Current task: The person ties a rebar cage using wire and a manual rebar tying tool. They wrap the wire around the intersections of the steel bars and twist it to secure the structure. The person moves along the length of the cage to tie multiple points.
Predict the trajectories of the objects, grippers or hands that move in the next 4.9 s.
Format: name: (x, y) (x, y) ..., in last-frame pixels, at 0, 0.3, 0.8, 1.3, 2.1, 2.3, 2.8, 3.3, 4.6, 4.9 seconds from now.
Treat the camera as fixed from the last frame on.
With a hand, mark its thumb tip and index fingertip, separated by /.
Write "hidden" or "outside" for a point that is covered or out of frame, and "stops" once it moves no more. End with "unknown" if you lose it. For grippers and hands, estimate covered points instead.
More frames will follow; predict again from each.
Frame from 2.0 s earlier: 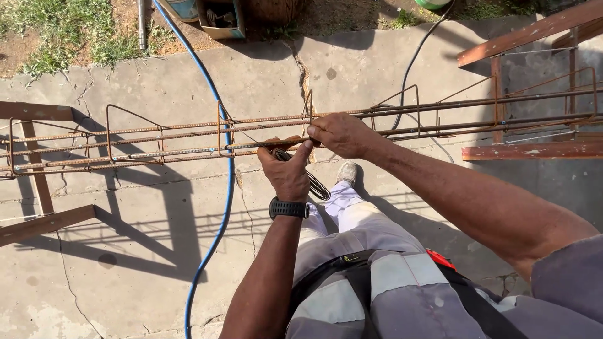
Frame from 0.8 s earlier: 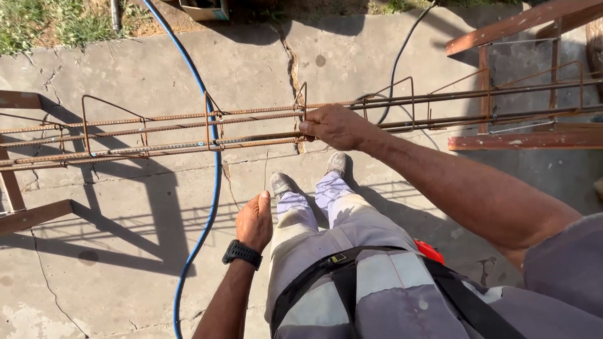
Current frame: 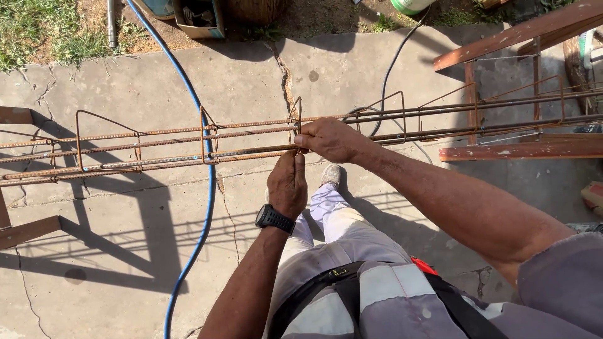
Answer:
left hand: (298, 154)/(301, 148) (298, 151)/(304, 147) (299, 151)/(301, 153) (301, 149)/(303, 153) (303, 151)/(298, 161) (300, 150)/(297, 158) (296, 149)/(295, 162) (298, 147)/(295, 160) (303, 170)/(294, 161) (303, 169)/(304, 167)
right hand: (295, 137)/(303, 149) (296, 136)/(306, 148) (291, 124)/(292, 97) (306, 138)/(315, 141) (307, 151)/(312, 155) (308, 149)/(309, 147) (304, 137)/(310, 150) (306, 122)/(306, 127) (293, 146)/(310, 150) (302, 146)/(310, 150)

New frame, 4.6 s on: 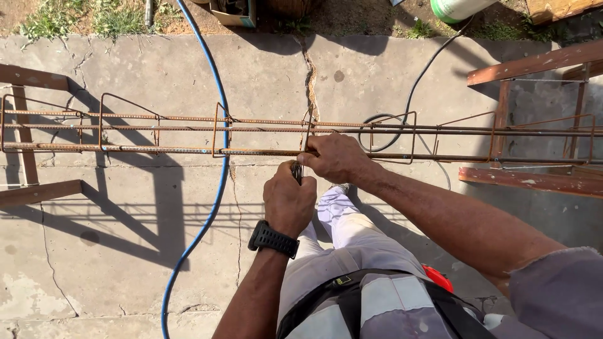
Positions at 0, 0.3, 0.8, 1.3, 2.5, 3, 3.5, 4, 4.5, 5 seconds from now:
coil of dark tie wire: (296, 172) hidden hidden hidden (283, 203) (278, 199) (277, 197) (278, 195) (279, 195) (306, 210)
long steel tying pincers: hidden hidden hidden hidden (367, 187) (326, 231) (306, 222) (304, 222) (298, 221) (304, 215)

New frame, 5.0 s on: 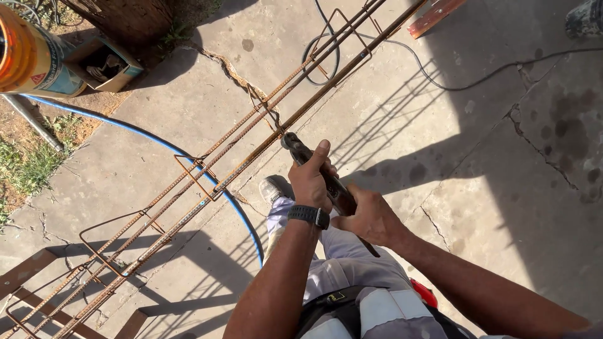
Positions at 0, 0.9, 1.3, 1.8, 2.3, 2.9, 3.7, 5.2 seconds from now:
coil of dark tie wire: (325, 179) (317, 149) (314, 147) (309, 157) (298, 166) (310, 175) (303, 231) outside
long steel tying pincers: (327, 184) (307, 173) (314, 166) (325, 184) (324, 189) (324, 195) (346, 226) outside
left hand: (328, 143)/(320, 158) (271, 107)/(274, 125) (350, 146)/(327, 153) (337, 153)/(337, 176) (325, 167)/(318, 182) (318, 159)/(324, 178) (302, 212)/(319, 215) outside
right hand: (336, 223)/(337, 207) (327, 198)/(328, 197) (345, 202)/(348, 201) (339, 229)/(351, 222) (340, 250)/(355, 238) (337, 249)/(347, 243) (372, 267)/(360, 250) outside

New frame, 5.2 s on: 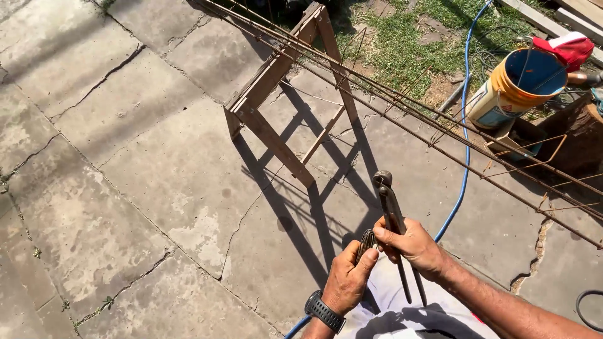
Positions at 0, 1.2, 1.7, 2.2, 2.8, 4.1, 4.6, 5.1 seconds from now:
coil of dark tie wire: (367, 245) hidden hidden hidden (219, 18) (220, 10) outside outside
long steel tying pincers: (396, 229) (180, 63) (184, 24) (253, 21) (267, 23) outside hidden hidden
long rusty rebar cage: (537, 179) (537, 179) (537, 179) (537, 179) (537, 179) outside outside outside
left hand: (374, 250)/(364, 265) (98, 79)/(115, 90) (153, 74)/(134, 81) (185, 25)/(175, 33) outside/(239, 9) outside/(239, 0) outside outside
right hand: (374, 230)/(379, 238) (166, 53)/(164, 63) (169, 19)/(171, 31) (251, 8)/(245, 22) (270, 13)/(272, 22) outside outside outside

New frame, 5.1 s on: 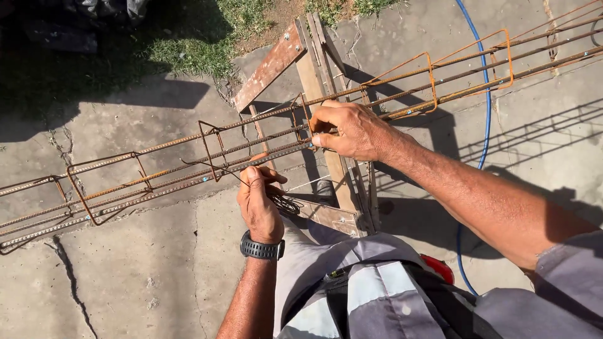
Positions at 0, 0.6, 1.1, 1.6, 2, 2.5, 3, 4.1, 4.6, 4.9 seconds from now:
long rusty rebar cage: (509, 58) (565, 49) (550, 51) (538, 60) (546, 58) (582, 45) (600, 43) (602, 35) (590, 35) (584, 37)
left hand: (250, 168)/(274, 175) (249, 170)/(272, 179) (283, 202)/(279, 223) (226, 177)/(213, 179) (208, 183)/(211, 189) (232, 191)/(226, 199) (279, 180)/(285, 176) (312, 150)/(319, 158) (310, 151)/(312, 155) (311, 151)/(312, 158)
right hand: (312, 136)/(310, 125) (309, 132)/(315, 142) (312, 133)/(320, 141) (312, 132)/(317, 140) (312, 132)/(315, 139) (313, 134)/(315, 141) (312, 133)/(313, 141) (309, 132)/(314, 140) (303, 132)/(318, 129) (303, 104)/(322, 106)

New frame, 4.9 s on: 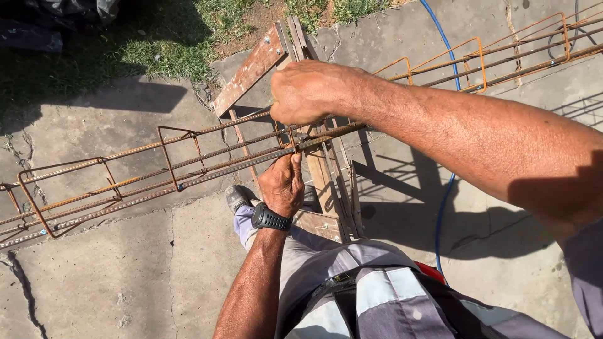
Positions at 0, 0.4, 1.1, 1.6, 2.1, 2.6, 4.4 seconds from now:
left hand: (295, 156)/(295, 163) (296, 154)/(295, 163) (299, 152)/(294, 154) (297, 152)/(291, 158) (300, 154)/(293, 165) (304, 164)/(296, 169) (281, 106)/(288, 86)
right hand: (286, 107)/(306, 110) (309, 169)/(316, 178) (314, 150)/(307, 147) (299, 132)/(311, 142) (297, 130)/(300, 136) (296, 151)/(301, 149) (308, 158)/(305, 154)

